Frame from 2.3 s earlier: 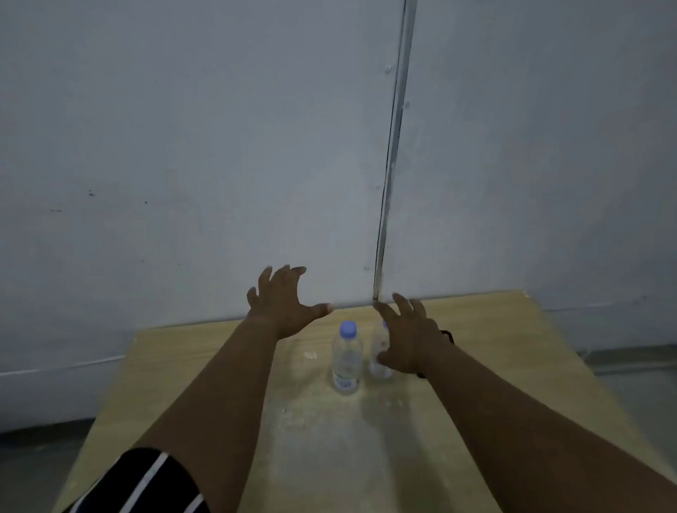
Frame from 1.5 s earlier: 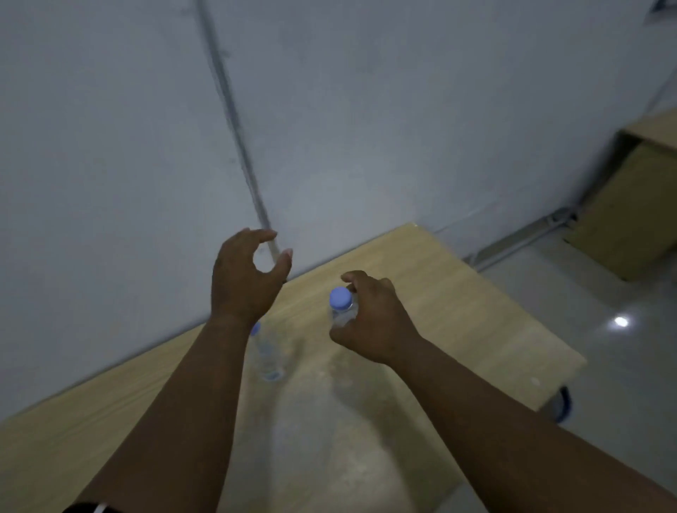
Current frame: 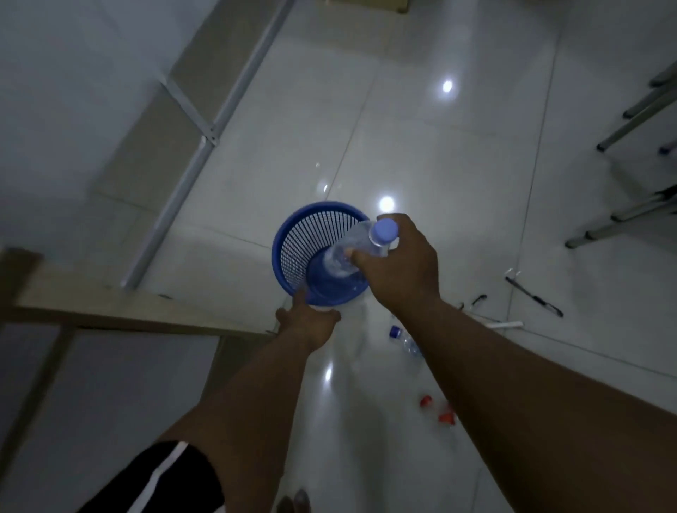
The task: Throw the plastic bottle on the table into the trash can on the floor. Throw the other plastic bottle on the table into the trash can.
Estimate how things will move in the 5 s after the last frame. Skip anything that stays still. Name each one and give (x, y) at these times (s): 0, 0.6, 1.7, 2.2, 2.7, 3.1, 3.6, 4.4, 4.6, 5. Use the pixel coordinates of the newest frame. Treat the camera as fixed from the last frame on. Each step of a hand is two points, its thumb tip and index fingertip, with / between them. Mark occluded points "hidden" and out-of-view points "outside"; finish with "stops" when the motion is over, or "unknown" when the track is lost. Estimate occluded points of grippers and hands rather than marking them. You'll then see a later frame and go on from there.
clear bottle with light blue cap: (358, 248) (360, 265) hidden hidden hidden hidden hidden (346, 256) stops
clear bottle with light blue cap: hidden hidden hidden hidden hidden hidden hidden hidden (332, 44) (362, 249)
left hand: (337, 311)/(303, 285) (343, 296)/(329, 279) (354, 176)/outside unknown
right hand: (352, 253)/(373, 230) (356, 274)/(369, 256) (369, 221)/(434, 77) unknown

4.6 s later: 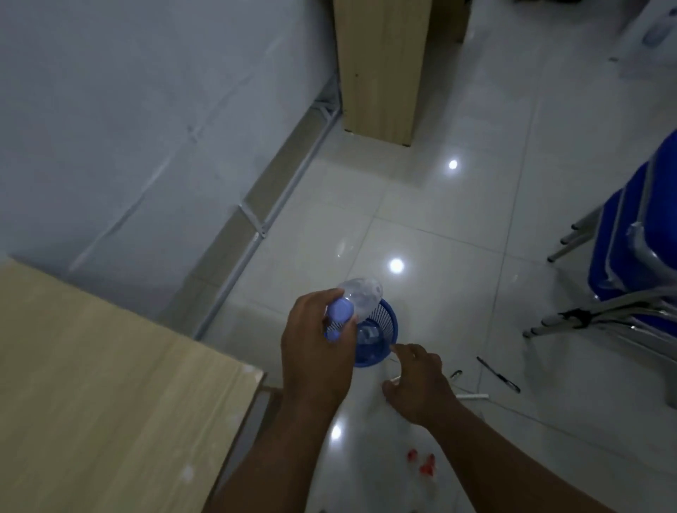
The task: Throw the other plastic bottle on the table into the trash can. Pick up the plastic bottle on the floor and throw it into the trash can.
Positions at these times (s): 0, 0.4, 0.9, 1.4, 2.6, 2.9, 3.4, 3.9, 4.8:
clear bottle with light blue cap: (354, 303) (367, 339) (360, 350) (353, 358) stops
crushed bottle with dark blue cap: (403, 405) (403, 405) (403, 405) (403, 405) (434, 396) (418, 365) (358, 340) hidden hidden
crushed bottle with red cap: (423, 463) (423, 463) (423, 463) (423, 463) (431, 422) (433, 411) (387, 349) (369, 333) (369, 333)
crushed bottle with green label: hidden hidden hidden (484, 450) (484, 450) (484, 450) (484, 450) (484, 450) (470, 415)
left hand: (349, 321)/(343, 298) (367, 344)/(363, 337) (351, 354)/(349, 351) (384, 398)/(383, 384) (438, 412)/(430, 395) (416, 383)/(412, 366) (363, 359)/(350, 334) (352, 352)/(346, 333) (439, 419)/(444, 402)
right hand: (382, 384)/(393, 344) (378, 360)/(381, 344) (378, 371)/(378, 347) (407, 412)/(410, 391) (417, 434)/(426, 435) (423, 397)/(428, 406) (387, 359)/(393, 350) (380, 362)/(389, 348) (469, 460)/(485, 448)

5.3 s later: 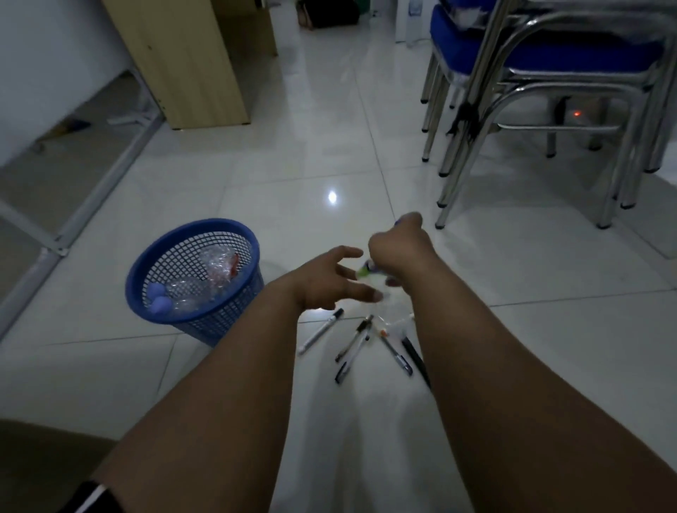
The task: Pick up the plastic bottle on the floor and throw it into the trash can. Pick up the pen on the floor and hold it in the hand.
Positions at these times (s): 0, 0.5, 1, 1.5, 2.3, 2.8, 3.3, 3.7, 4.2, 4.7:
crushed bottle with green label: (379, 267) (181, 217) (234, 254) (228, 256) stops
bunch of pens: (357, 342) (357, 342) (357, 342) (357, 342) (384, 319) (334, 313) (346, 293) (350, 300) (310, 323) (305, 322)
left hand: (379, 297)/(365, 256) (166, 219)/(173, 199) (245, 269)/(215, 244) (351, 344)/(350, 330) (379, 329)/(391, 326) (339, 313)/(337, 325) (349, 297)/(346, 317) (367, 347)/(350, 320) (298, 333)/(300, 335) (313, 326)/(310, 341)
right hand: (376, 246)/(400, 225) (224, 184)/(258, 177) (357, 244)/(366, 243) (451, 372)/(463, 354) (398, 315)/(392, 298) (409, 356)/(407, 345) (417, 366)/(418, 350) (405, 337)/(415, 322) (358, 347)/(349, 343) (338, 380)/(334, 372)

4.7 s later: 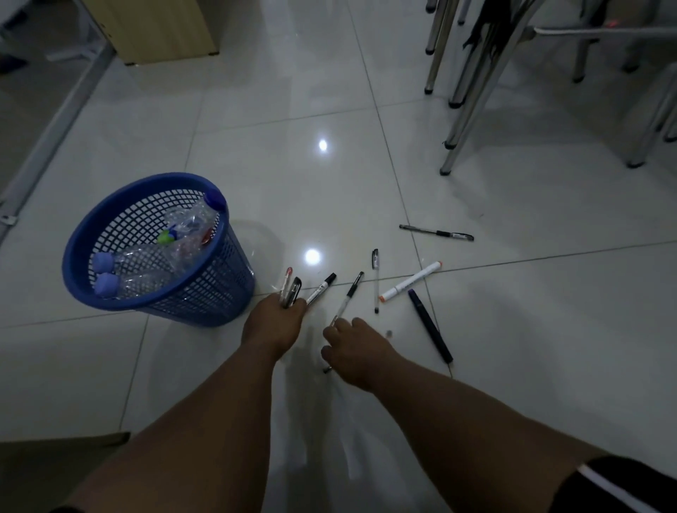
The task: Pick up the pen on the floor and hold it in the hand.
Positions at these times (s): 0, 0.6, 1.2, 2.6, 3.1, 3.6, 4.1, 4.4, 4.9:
bunch of pens: (293, 292) (325, 283) (342, 252) (340, 239) (327, 277) (350, 303) (310, 295) (319, 270) outside
black marker with purple tip: (431, 327) (431, 312) (462, 202) (437, 189) (419, 249) (394, 242) (364, 273) (378, 226) hidden
white marker with orange ends: (410, 281) (410, 281) (410, 281) (410, 281) (397, 287) hidden hidden hidden hidden
left hand: (301, 298)/(298, 316) (338, 282)/(331, 304) (363, 242)/(355, 270) (350, 229)/(357, 257) (342, 294)/(330, 295) (346, 313)/(339, 311) (313, 314)/(298, 309) (333, 280)/(330, 294) unknown
right hand: (334, 357)/(328, 347) (424, 336)/(457, 327) (456, 227)/(464, 220) (417, 206)/(423, 233) (403, 270)/(424, 278) (384, 268)/(398, 275) (375, 302)/(384, 305) (371, 268)/(376, 282) unknown

